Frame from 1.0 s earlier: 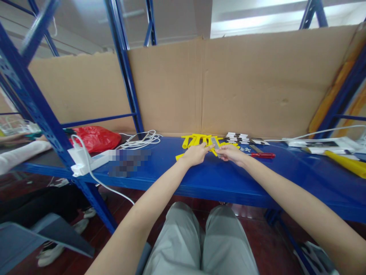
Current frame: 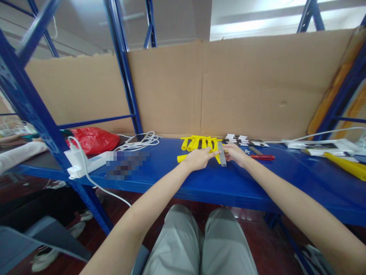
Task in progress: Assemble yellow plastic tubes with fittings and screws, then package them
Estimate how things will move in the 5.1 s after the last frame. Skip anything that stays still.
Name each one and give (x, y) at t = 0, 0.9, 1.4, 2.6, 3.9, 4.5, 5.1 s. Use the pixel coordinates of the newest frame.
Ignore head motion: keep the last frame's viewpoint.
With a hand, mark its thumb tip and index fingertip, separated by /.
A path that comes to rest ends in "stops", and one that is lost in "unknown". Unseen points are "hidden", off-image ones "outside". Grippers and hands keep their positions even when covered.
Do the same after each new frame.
left hand: (207, 156)/(219, 151) (212, 152)/(228, 146) (211, 154)/(226, 148) (212, 155)/(225, 148) (209, 154)/(216, 149) stops
right hand: (217, 146)/(220, 150) (221, 142)/(224, 144) (219, 144)/(224, 146) (220, 142)/(223, 147) (217, 148)/(221, 153) (239, 148)/(238, 150) (229, 152)/(235, 149)

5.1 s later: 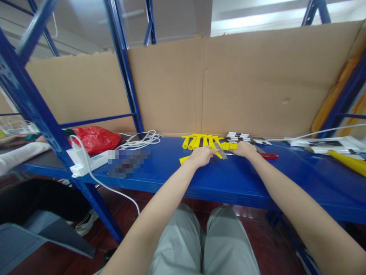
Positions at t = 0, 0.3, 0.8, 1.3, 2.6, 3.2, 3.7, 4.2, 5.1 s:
yellow plastic clamp plate: hidden hidden (239, 143) (231, 139) (227, 149) (220, 152) stops
right hand: (231, 150)/(236, 147) (232, 149)/(236, 147) (243, 141)/(246, 142) (234, 135)/(236, 137) (223, 144)/(225, 144) (218, 147)/(222, 150) (218, 148)/(222, 151) (219, 148)/(223, 152) (220, 154)/(225, 152)

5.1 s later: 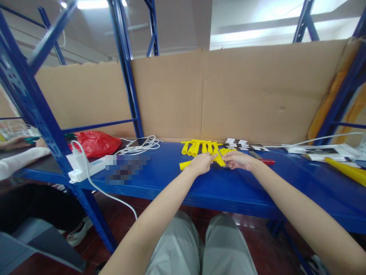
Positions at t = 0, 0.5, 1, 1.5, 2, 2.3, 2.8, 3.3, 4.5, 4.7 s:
metal scraper blade: (221, 156) (221, 156) (223, 158) (225, 160) (225, 161) (225, 161) (226, 162) (227, 163) (228, 167) (228, 167)
yellow plastic clamp plate: (219, 160) (219, 159) (220, 160) (222, 162) (222, 162) (223, 162) (223, 164) (223, 164) stops
left hand: (211, 161)/(217, 155) (211, 160)/(219, 155) (213, 161)/(220, 155) (215, 162)/(220, 155) (214, 162)/(220, 156) (215, 163)/(221, 157) (216, 164)/(222, 159) (217, 164)/(223, 159) (216, 166)/(223, 162) (216, 166)/(224, 162)
right hand: (219, 160)/(223, 159) (217, 159)/(222, 158) (222, 154)/(226, 158) (247, 152)/(244, 154) (243, 155)/(243, 158) (243, 154)/(243, 158) (240, 155)/(241, 157) (240, 155)/(241, 156) (221, 156)/(223, 159) (221, 156)/(223, 159)

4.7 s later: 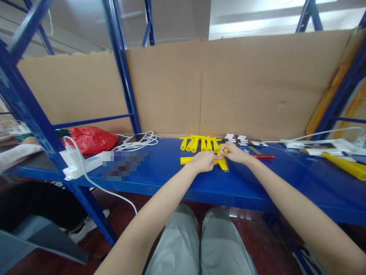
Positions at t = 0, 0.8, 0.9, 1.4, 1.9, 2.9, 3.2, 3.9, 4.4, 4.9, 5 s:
yellow plastic scraper handle: (204, 160) (204, 160) (204, 160) (201, 157) (200, 156) (192, 144) (186, 140) (199, 158) (199, 163) stops
metal scraper blade: (226, 163) (227, 164) (227, 164) (223, 156) (223, 154) (203, 130) (183, 119) (203, 138) (209, 146) stops
yellow plastic clamp plate: (222, 163) (223, 163) (223, 163) (219, 156) (219, 153) (202, 133) (184, 125) hidden hidden hidden hidden
left hand: (215, 162)/(223, 158) (216, 162)/(223, 159) (216, 161)/(223, 158) (213, 156)/(218, 147) (210, 154)/(217, 144) (203, 134)/(205, 130) (192, 125)/(188, 132) (208, 146)/(207, 144) (210, 154)/(210, 152) stops
right hand: (220, 151)/(222, 155) (220, 151)/(218, 150) (220, 150)/(217, 146) (216, 154)/(214, 151) (215, 152)/(216, 153) (249, 145)/(248, 148) (248, 152)/(248, 152) unknown

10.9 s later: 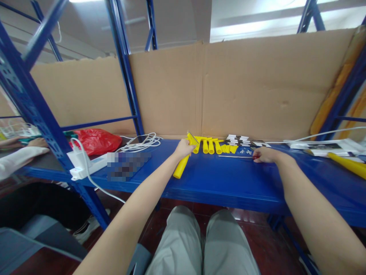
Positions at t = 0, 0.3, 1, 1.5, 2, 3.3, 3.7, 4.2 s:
red-handled screwdriver: (255, 157) (250, 153) (241, 151) (241, 151) (241, 151) (240, 151) stops
right hand: (251, 161)/(253, 160) (247, 156)/(247, 155) (238, 153)/(237, 152) (238, 153)/(237, 152) (237, 153)/(236, 152) (237, 153)/(236, 153) (236, 155)/(237, 156) (234, 158)/(240, 157)

